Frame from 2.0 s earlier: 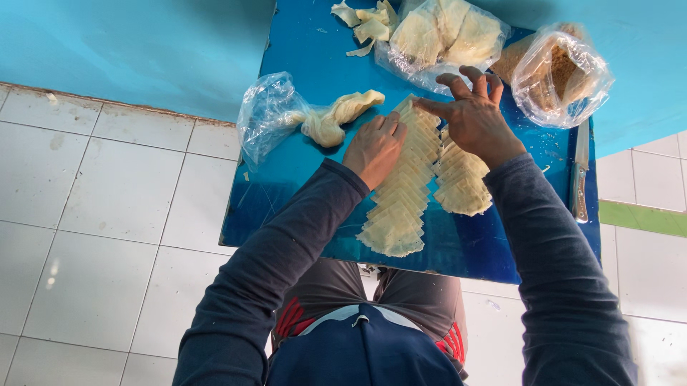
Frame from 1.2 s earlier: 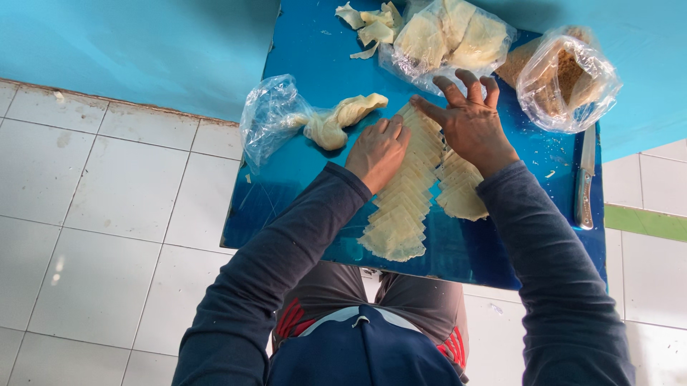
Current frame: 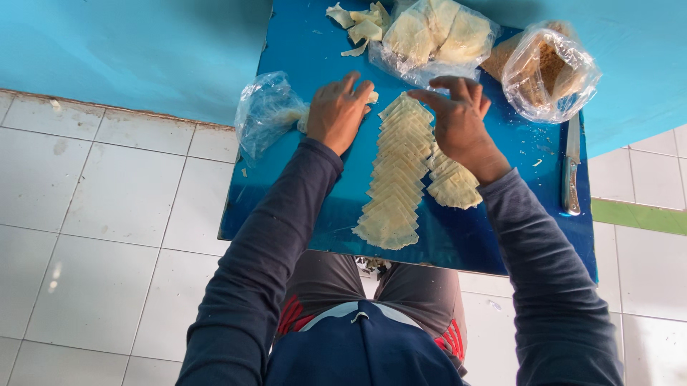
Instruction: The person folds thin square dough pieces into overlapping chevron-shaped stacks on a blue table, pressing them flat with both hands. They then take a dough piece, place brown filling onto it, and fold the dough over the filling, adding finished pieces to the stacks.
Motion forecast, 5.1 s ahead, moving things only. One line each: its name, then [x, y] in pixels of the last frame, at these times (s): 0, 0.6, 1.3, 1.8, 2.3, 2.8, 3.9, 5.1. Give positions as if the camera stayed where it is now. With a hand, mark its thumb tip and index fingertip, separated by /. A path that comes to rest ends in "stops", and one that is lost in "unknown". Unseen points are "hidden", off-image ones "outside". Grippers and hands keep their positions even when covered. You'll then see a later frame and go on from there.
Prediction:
left hand: [369, 101]/[367, 82] [368, 91]/[368, 81] [366, 89]/[366, 80] [367, 92]/[370, 81] [372, 100]/[374, 92] [371, 104]/[374, 93] [420, 214]/[430, 188] [424, 221]/[421, 194]
right hand: [447, 112]/[412, 96] [396, 110]/[382, 90] [397, 120]/[378, 101] [408, 122]/[391, 100] [400, 116]/[387, 98] [400, 118]/[387, 102] [465, 204]/[451, 171] [472, 187]/[443, 176]

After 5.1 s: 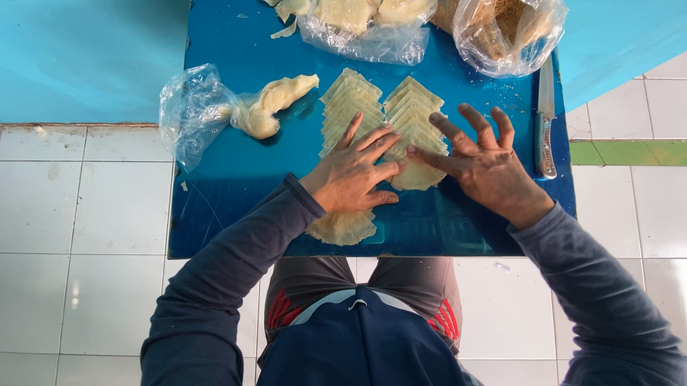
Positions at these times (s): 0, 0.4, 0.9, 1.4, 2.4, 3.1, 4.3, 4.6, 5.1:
left hand: [396, 204]/[391, 174] [398, 204]/[394, 174] [400, 203]/[396, 167] [404, 185]/[392, 145] [408, 188]/[395, 147] stops
right hand: [444, 159]/[409, 153] [460, 136]/[413, 145] [455, 122]/[409, 130] [448, 120]/[411, 127] [455, 91]/[426, 95] [445, 111]/[407, 106] [471, 105]/[434, 85] [455, 168]/[416, 169] [454, 138]/[414, 130]

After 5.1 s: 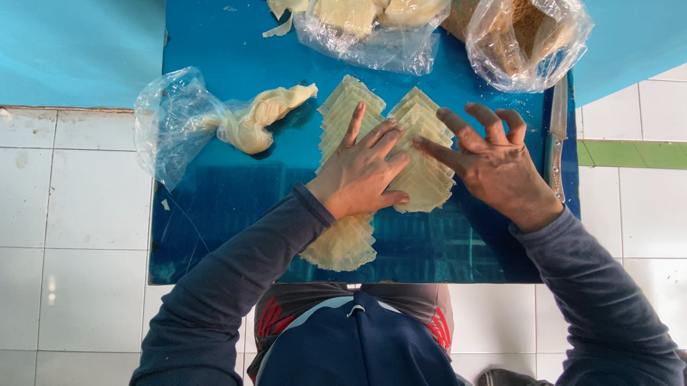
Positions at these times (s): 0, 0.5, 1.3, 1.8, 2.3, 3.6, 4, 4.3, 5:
left hand: [405, 202]/[398, 161] [405, 201]/[398, 162] [413, 187]/[401, 151] [333, 104]/[326, 77] [327, 92]/[312, 84] [321, 88]/[313, 62] [392, 164]/[385, 112] [398, 179]/[393, 124] [403, 181]/[395, 127]
right hand: [458, 151]/[416, 142] [454, 118]/[419, 106] [478, 104]/[447, 89] [446, 98]/[410, 82] [358, 106]/[332, 77] [461, 83]/[433, 64] [454, 137]/[417, 111] [445, 118]/[416, 96] [449, 117]/[410, 99]

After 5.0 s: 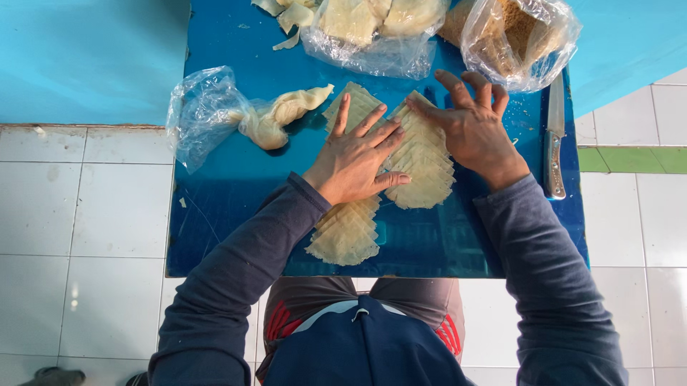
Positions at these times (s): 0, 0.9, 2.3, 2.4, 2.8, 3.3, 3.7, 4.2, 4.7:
right hand: [450, 119]/[412, 103] [445, 117]/[419, 105] [466, 119]/[442, 124] [464, 120]/[426, 122] [476, 115]/[452, 121] [457, 182]/[421, 167] [463, 171]/[427, 158] [478, 185]/[443, 173] [496, 196]/[476, 179]

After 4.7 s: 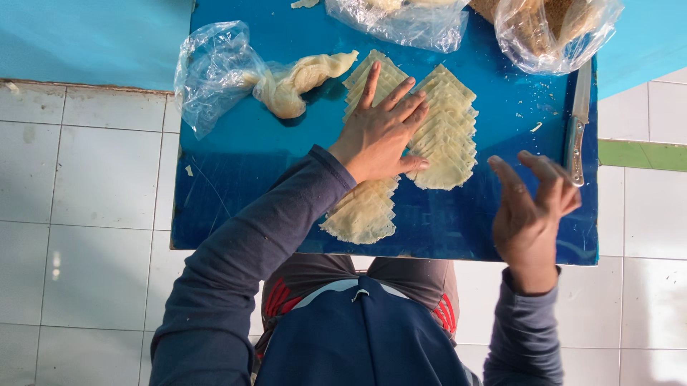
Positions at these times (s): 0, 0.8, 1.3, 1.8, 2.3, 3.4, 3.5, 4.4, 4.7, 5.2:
pile of torn dough scraps: [305, 2] [305, 2] [305, 2] [305, 2] [305, 2] [305, 2] outside outside stops
left hand: [427, 165]/[421, 102] [382, 105]/[403, 57] [308, 192]/[294, 161] unknown
right hand: [510, 181]/[492, 162] [514, 182]/[518, 159] [505, 184]/[516, 160] [502, 184]/[513, 160] [495, 183]/[507, 158] [494, 188]/[501, 166] [493, 187]/[499, 165] [498, 185]/[507, 163] stops

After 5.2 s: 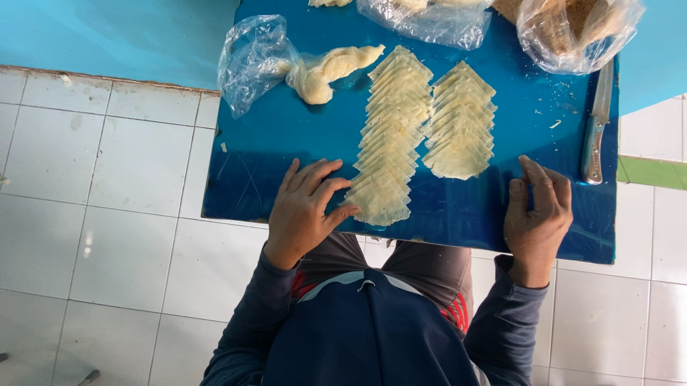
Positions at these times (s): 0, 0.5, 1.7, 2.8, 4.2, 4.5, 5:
small clear plastic spoon: hidden hidden hidden [590, 30] [415, 210] stops
left hand: [360, 212]/[345, 186] [351, 204]/[331, 193] [358, 202]/[340, 197] [358, 200]/[349, 194] [359, 201]/[353, 195] stops
right hand: [519, 180]/[524, 163] [551, 175]/[553, 158] [585, 42]/[589, 38] [622, 41]/[615, 39] [437, 221]/[431, 216] [439, 222]/[430, 215] [444, 219]/[432, 213]

